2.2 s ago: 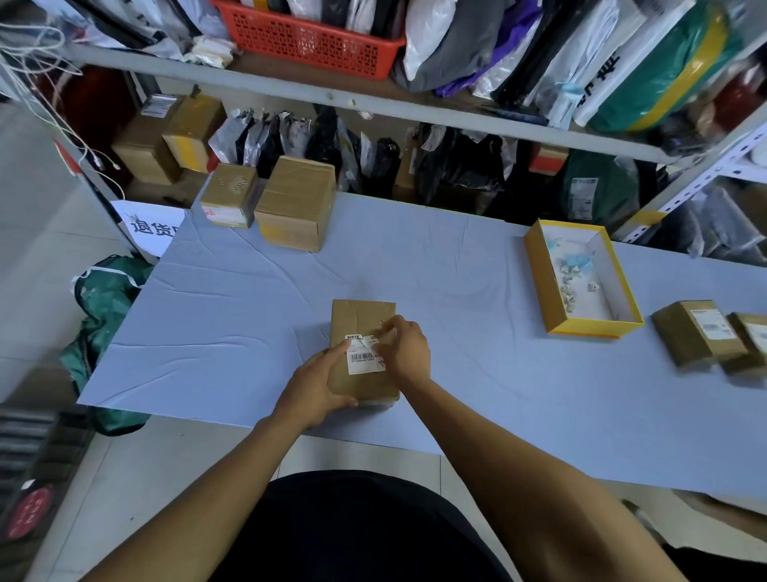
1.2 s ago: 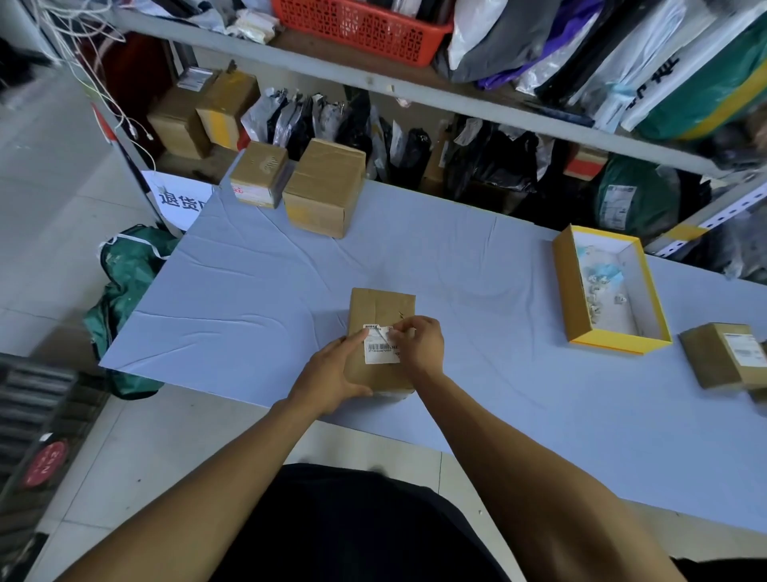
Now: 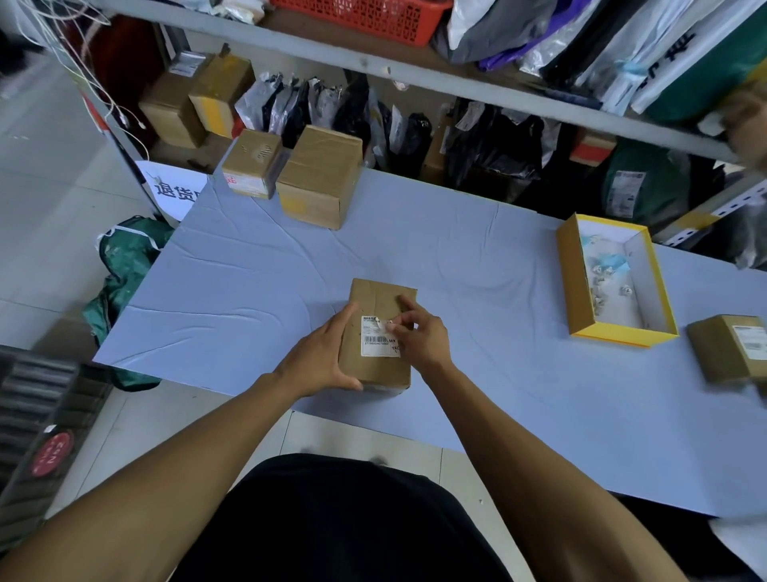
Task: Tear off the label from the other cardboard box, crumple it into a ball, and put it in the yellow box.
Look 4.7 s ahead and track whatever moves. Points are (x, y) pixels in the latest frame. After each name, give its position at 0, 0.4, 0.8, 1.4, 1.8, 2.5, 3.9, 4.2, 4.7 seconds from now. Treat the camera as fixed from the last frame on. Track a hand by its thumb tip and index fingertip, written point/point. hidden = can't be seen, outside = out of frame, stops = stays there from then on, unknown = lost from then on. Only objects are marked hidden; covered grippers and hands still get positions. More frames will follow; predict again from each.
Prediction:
white barcode label: (380, 336) (380, 337) (381, 337) (381, 338) (380, 337) (380, 335) (395, 244) (426, 251) (421, 243)
left hand: (366, 389)/(356, 299) (366, 391)/(356, 301) (366, 391)/(355, 302) (366, 391)/(355, 302) (366, 390)/(356, 303) (367, 391)/(357, 303) (376, 319)/(360, 279) (377, 348)/(362, 270) (387, 303)/(370, 265)
right hand: (387, 325)/(390, 329) (389, 325)/(392, 329) (389, 326)/(391, 332) (394, 327)/(395, 332) (393, 326)/(395, 333) (392, 324)/(394, 330) (366, 305)/(400, 258) (381, 339)/(421, 268) (383, 307)/(423, 256)

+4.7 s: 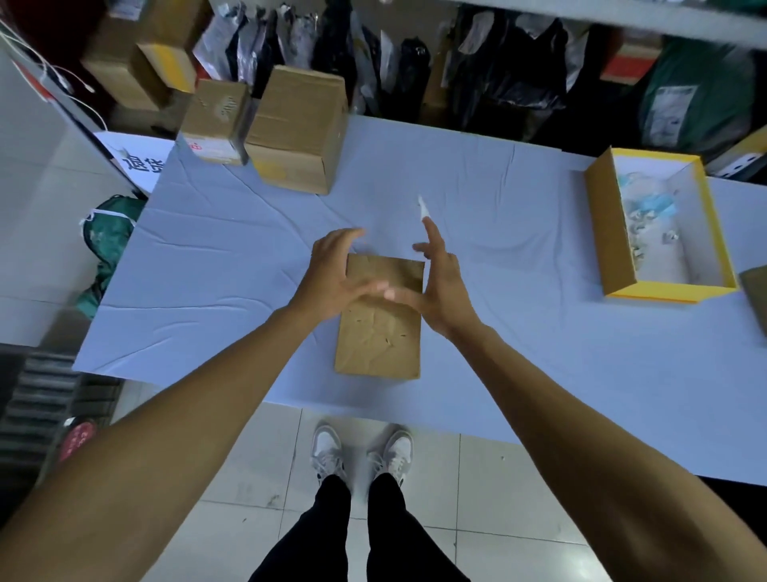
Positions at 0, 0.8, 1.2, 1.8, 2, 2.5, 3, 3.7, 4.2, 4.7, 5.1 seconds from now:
white barcode label: (423, 208) (407, 216) (425, 222) (506, 308) (566, 337) (589, 373) (605, 387) (675, 438) (708, 320) hidden hidden
left hand: (387, 285)/(364, 239) (375, 254)/(360, 235) (426, 226)/(420, 215) (518, 333)/(499, 307) (567, 364)/(582, 332) (596, 367)/(578, 352) (600, 399)/(591, 397) (633, 419)/(647, 442) (717, 319)/(686, 314) (721, 201)/(701, 204) (750, 186)/(742, 180)
right hand: (383, 291)/(427, 222) (405, 252)/(417, 225) (433, 210)/(443, 202) (520, 310)/(519, 310) (579, 331)/(594, 339) (596, 392)/(594, 386) (622, 384)/(624, 398) (668, 437)/(688, 467) (693, 326)/(710, 310) outside outside

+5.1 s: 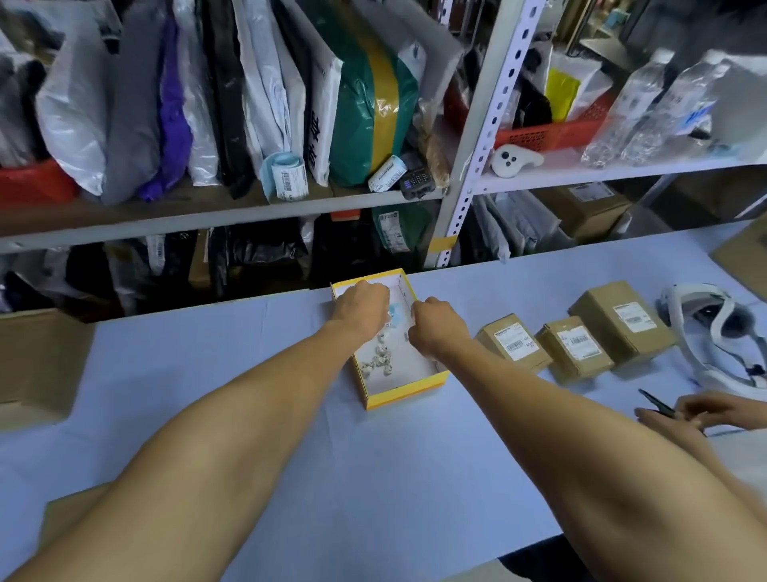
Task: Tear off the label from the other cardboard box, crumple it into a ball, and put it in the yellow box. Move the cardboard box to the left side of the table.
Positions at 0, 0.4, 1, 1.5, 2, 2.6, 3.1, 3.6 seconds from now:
brown cardboard box: (69, 510) (69, 510) (69, 510) (69, 510) (82, 579) (78, 532) (125, 353) (138, 345)
left hand: (380, 312)/(376, 309) (390, 302)/(383, 300) (398, 327)/(386, 295) (228, 456)/(212, 393) outside outside/(9, 544) (91, 403)/(83, 350) (92, 387)/(106, 349)
right hand: (417, 327)/(419, 317) (417, 311)/(417, 303) (413, 319)/(417, 304) (298, 420)/(303, 402) outside/(104, 569) outside/(44, 549) (100, 397)/(106, 342) (136, 383)/(138, 352)

